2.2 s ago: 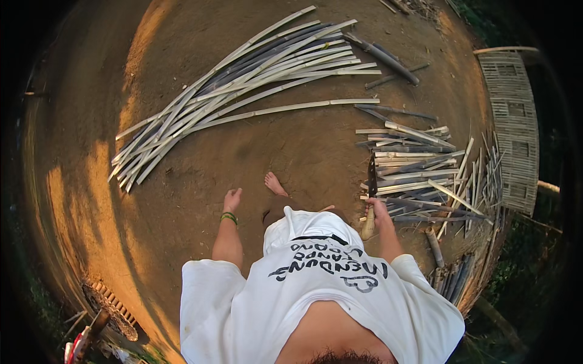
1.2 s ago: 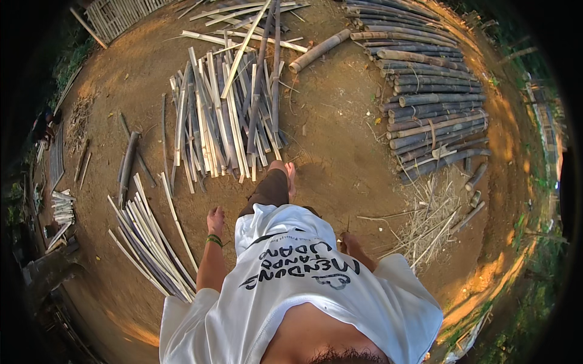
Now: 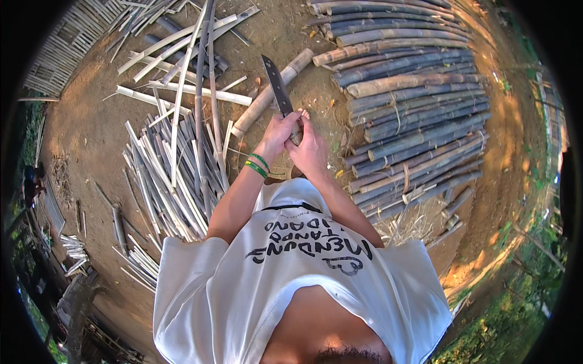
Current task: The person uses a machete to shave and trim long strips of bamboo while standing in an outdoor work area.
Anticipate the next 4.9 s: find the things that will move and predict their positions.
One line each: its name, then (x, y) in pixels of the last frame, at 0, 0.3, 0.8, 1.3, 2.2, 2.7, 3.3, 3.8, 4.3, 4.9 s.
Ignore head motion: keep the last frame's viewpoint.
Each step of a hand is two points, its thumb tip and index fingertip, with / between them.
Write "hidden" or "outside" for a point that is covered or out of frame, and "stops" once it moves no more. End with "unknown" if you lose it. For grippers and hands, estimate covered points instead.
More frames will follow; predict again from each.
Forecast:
machete with wooden handle: (281, 98) (279, 34) outside outside hidden hidden hidden hidden outside outside
left hand: (299, 116)/(300, 123) (296, 46)/(297, 55) outside outside unknown
right hand: (286, 144)/(303, 121) (291, 71)/(305, 53) outside outside unknown

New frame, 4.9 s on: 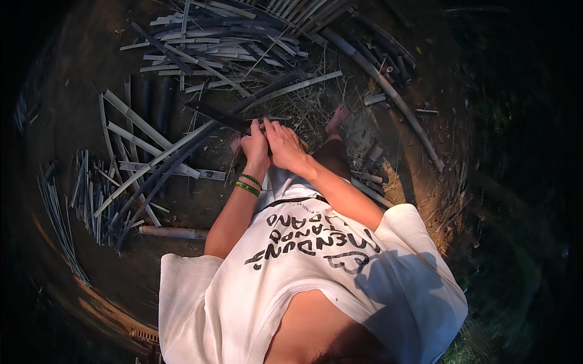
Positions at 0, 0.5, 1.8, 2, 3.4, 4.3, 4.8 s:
machete with wooden handle: (232, 123) (351, 96) (409, 111) (401, 84) (392, 178) (424, 201) (427, 213)
long dark-skinned bamboo strip: (205, 133) (205, 133) (223, 140) (219, 160) (362, 161) (379, 179) (383, 190)
left hand: (255, 120)/(268, 127) (342, 86)/(347, 97) (281, 109)/(289, 105) (289, 134)/(293, 129) (447, 177)/(446, 178) (455, 199)/(450, 198) (456, 210)/(448, 209)
right hand: (272, 146)/(267, 122) (351, 101)/(351, 98) (416, 127)/(417, 127) (411, 103)/(412, 103) (402, 179)/(398, 176) (428, 202)/(425, 199) (434, 207)/(432, 205)

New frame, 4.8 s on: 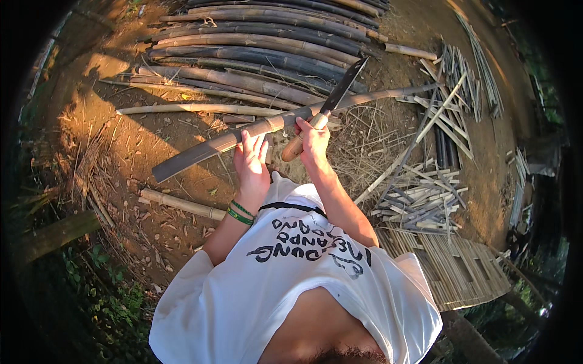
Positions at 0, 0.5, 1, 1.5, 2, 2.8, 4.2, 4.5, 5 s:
machete with wooden handle: (328, 106) (274, 79) (188, 95) (183, 97) (196, 85) (372, 128) (366, 77) (330, 72) (366, 99)
long dark-skinned bamboo strip: (296, 116) (273, 120) (197, 119) (192, 128) (201, 152) (270, 112) (371, 64) (401, 19) (439, 30)
left hand: (244, 136)/(248, 130) (163, 177)/(170, 164) (98, 179)/(100, 167) (148, 157)/(154, 146) (161, 170)/(165, 165) (134, 154)/(144, 147) (182, 44)/(161, 50) (474, 34)/outside (452, 37)/(428, 30)
right hand: (300, 119)/(306, 121) (291, 118)/(292, 102) (209, 119)/(219, 103) (204, 121)/(208, 112) (230, 116)/(228, 109) (363, 120)/(360, 121) (333, 77)/(338, 76) (297, 80)/(305, 77) (340, 115)/(342, 111)

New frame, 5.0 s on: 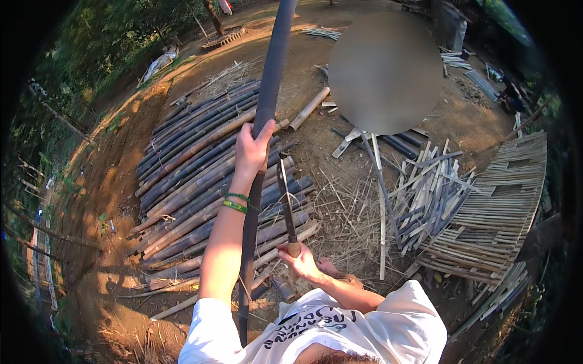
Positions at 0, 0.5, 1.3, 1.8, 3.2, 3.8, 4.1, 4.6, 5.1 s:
machete with wooden handle: (289, 223) (398, 105) (398, 159) (412, 161) (345, 232) (338, 247) (417, 160) (333, 253) (356, 228)
long dark-skinned bamboo strip: (264, 127) (293, 150) (321, 224) (323, 235) (331, 246) (329, 244) (334, 244) stops
left hand: (273, 122)/(262, 134) (256, 267)/(246, 264) (256, 314)/(251, 306) (283, 255)/(289, 257) (301, 266)/(301, 280) (302, 266)/(302, 279) (303, 272)/(303, 287) (305, 273)/(308, 263) (311, 264)/(309, 275)
right hand: (281, 253)/(283, 247) (370, 122)/(374, 122) (365, 174)/(374, 169) (374, 179)/(385, 175) (372, 257)/(380, 250) (370, 257)/(375, 249) (425, 211)/(432, 209) (367, 263)/(373, 258) (384, 248)/(392, 239)

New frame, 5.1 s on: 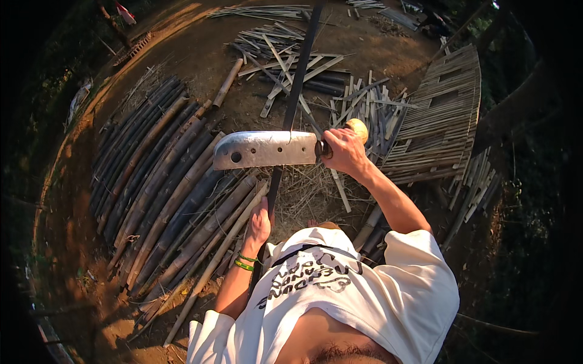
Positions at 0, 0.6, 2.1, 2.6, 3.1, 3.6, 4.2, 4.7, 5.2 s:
machete with wooden handle: (288, 148) (294, 162) (391, 52) (339, 97) (297, 159) (287, 176) (313, 87) (297, 101) (302, 105)
long dark-skinned bamboo strip: (277, 173) (284, 163) (285, 159) (277, 158) (275, 179) (275, 174) (273, 178) (278, 177) (277, 183)
left hand: (263, 202)/(267, 216) (266, 205)/(273, 218) (293, 205)/(280, 209) (277, 209)/(270, 204) (270, 196)/(275, 203) (264, 194)/(271, 210) (261, 210)/(268, 229) (266, 217)/(271, 238) (267, 218)/(274, 237)
right hand: (324, 158)/(326, 145) (330, 157)/(330, 144) (396, 79)/(399, 87) (353, 126)/(350, 138) (318, 184)/(332, 163) (311, 190)/(323, 156) (335, 116)/(356, 114) (315, 131)/(339, 123) (325, 127)/(347, 118)

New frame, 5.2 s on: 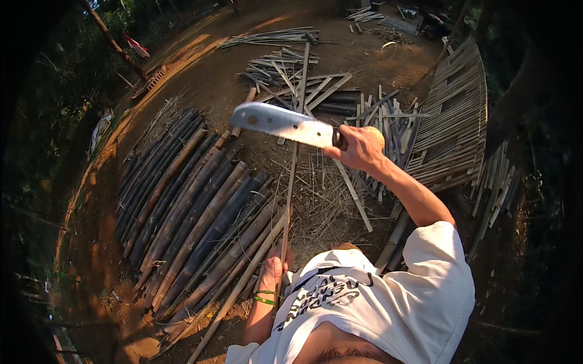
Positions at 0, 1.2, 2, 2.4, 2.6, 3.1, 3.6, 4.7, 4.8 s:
machete with wooden handle: (302, 130) (360, 62) (297, 175) (320, 101) (299, 190) (318, 103) (307, 160) (299, 192) (300, 168)
long dark-skinned bamboo strip: (289, 205) (287, 214) (286, 203) (288, 213) (287, 209) (286, 208) (287, 207) (281, 215) (283, 214)
left hand: (280, 239)/(287, 256) (277, 242)/(283, 254) (279, 221)/(285, 230) (281, 240)/(282, 238) (279, 234)/(287, 237) (280, 242)/(278, 233) (279, 238)/(281, 237) (277, 239)/(274, 249) (277, 240)/(274, 250)
right hand: (326, 150)/(348, 138) (373, 91)/(392, 100) (321, 193)/(340, 168) (333, 135)/(357, 127) (325, 204)/(338, 172) (335, 126)/(360, 116) (329, 174)/(348, 151) (321, 197)/(339, 171) (322, 186)/(341, 162)

